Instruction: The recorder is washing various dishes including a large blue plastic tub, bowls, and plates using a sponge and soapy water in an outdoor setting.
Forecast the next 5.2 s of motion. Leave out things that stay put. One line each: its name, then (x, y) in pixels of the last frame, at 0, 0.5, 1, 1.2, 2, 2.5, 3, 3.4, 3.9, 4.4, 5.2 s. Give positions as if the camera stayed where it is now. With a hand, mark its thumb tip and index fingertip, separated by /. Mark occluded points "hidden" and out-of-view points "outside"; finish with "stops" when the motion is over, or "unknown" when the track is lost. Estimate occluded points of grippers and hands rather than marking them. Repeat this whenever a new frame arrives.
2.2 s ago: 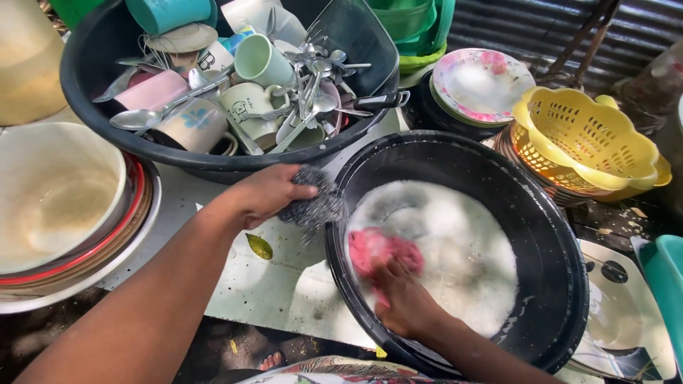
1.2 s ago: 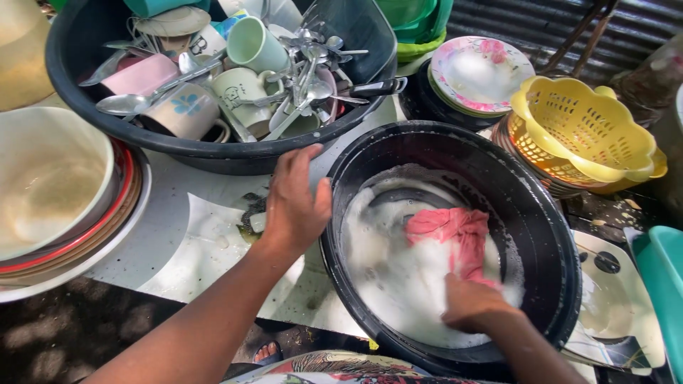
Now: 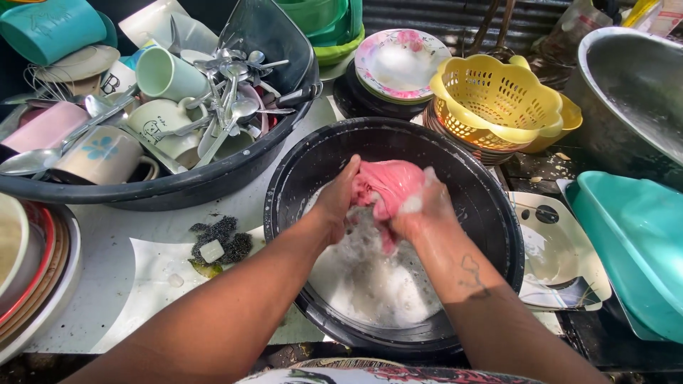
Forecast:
pink cloth: (386, 190) (393, 184) (377, 183) (366, 178) (325, 202) (317, 191) (325, 210) (322, 198) (339, 223) (427, 209) (322, 140)
black wash basin: (393, 235) (393, 235) (393, 235) (393, 235) (393, 235) (393, 235) (393, 235) (393, 235) (393, 235) (396, 228) (394, 214)
left hand: (359, 159)/(379, 176) (409, 188)/(406, 172) (366, 178)/(374, 167) (366, 174)/(378, 174) (322, 162)/(316, 165) (312, 157)/(305, 162) (325, 183)/(316, 181) (329, 181)/(321, 180) (339, 187)/(331, 189) (302, 183)/(285, 149) (273, 168)/(268, 158)
right hand: (429, 170)/(391, 165) (407, 190)/(365, 194) (407, 128)/(397, 146) (370, 127)/(371, 156) (388, 286)/(356, 261) (308, 272)/(304, 232) (426, 251)/(420, 211) (312, 289)/(296, 258) (393, 244)/(407, 220) (405, 225)/(420, 189) (301, 163)/(313, 126)

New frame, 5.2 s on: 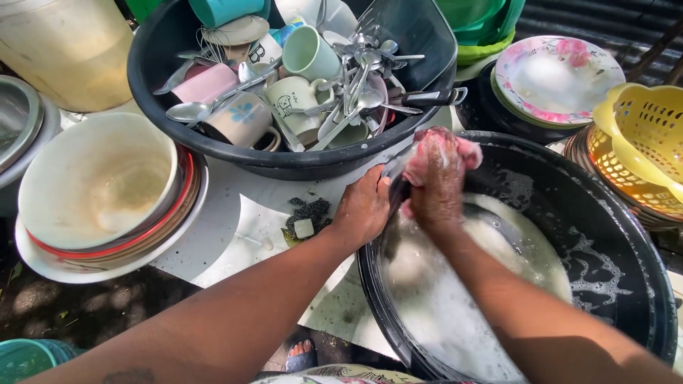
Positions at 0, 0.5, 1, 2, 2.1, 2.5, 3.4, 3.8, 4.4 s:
pink cloth: (443, 158) (577, 218) (508, 375) (478, 178) (431, 187) (409, 292) (525, 244) (417, 228) (442, 307)
black wash basin: (514, 267) (496, 276) (497, 265) (497, 262) (505, 268) (497, 270) (503, 279) (505, 278) (490, 253)
left hand: (388, 176)/(384, 164) (386, 182)/(379, 182) (392, 180)/(394, 184) (383, 175)/(384, 174) (385, 171)/(387, 176) (386, 176)/(390, 177) (382, 184)/(383, 197) (377, 184)/(375, 194) (459, 206)/(453, 166)
right hand: (412, 175)/(438, 141) (567, 243)/(569, 200) (481, 372)/(526, 363) (475, 156)/(490, 158) (432, 169)/(446, 170) (404, 302)/(410, 294) (496, 240)/(535, 230) (387, 241)/(401, 206) (473, 261)/(469, 244)

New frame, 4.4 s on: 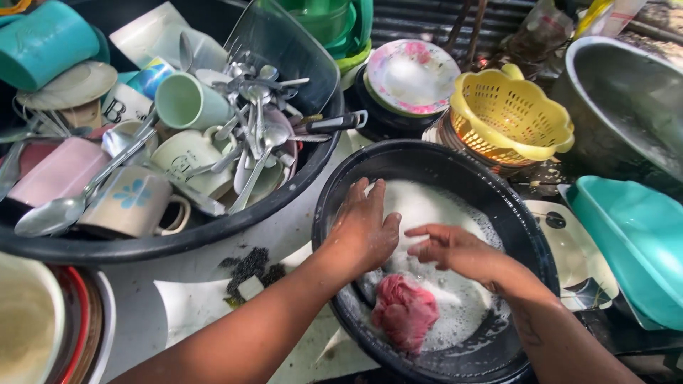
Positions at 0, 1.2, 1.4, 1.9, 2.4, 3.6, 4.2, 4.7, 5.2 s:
stack of plates topped with yellow colander: (507, 123) (501, 126) (502, 119) (529, 129) (567, 139) (535, 137) stops
stack of dishes topped with pink floral plate: (411, 82) (411, 82) (411, 82) (411, 82) (411, 82) (414, 89) (410, 102) (439, 84) (626, 120)
left hand: (392, 216)/(372, 179) (464, 103)/(447, 115) (463, 108)/(450, 121) (479, 127)/(475, 142) (518, 141)/(504, 140) (384, 87)/(364, 98) (379, 103)/(373, 106) (403, 67)/(399, 71) (583, 69)/(590, 86)
right hand: (418, 258)/(406, 242) (539, 133)/(497, 127) (547, 132)/(499, 131) (580, 139)/(530, 135) (646, 175)/(590, 180) (455, 82)/(439, 95) (443, 95)/(427, 103) (481, 75)/(453, 82) outside/(681, 100)

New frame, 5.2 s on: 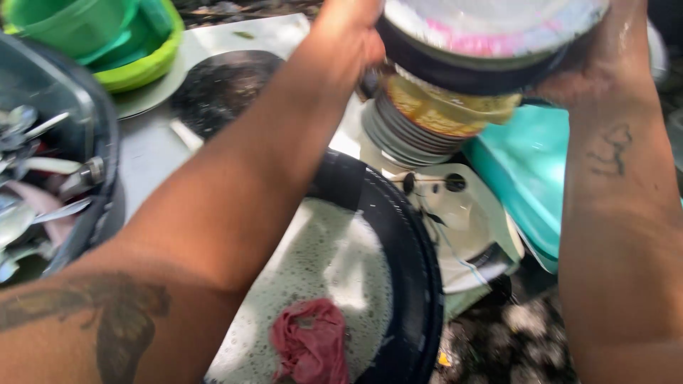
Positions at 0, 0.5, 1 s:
stack of dishes topped with pink floral plate: (491, 34) (582, 221) (511, 202)
left hand: outside (493, 212)/(489, 207) (448, 182)/(432, 122)
right hand: outside (682, 229)/(657, 209) (580, 191)/(615, 192)

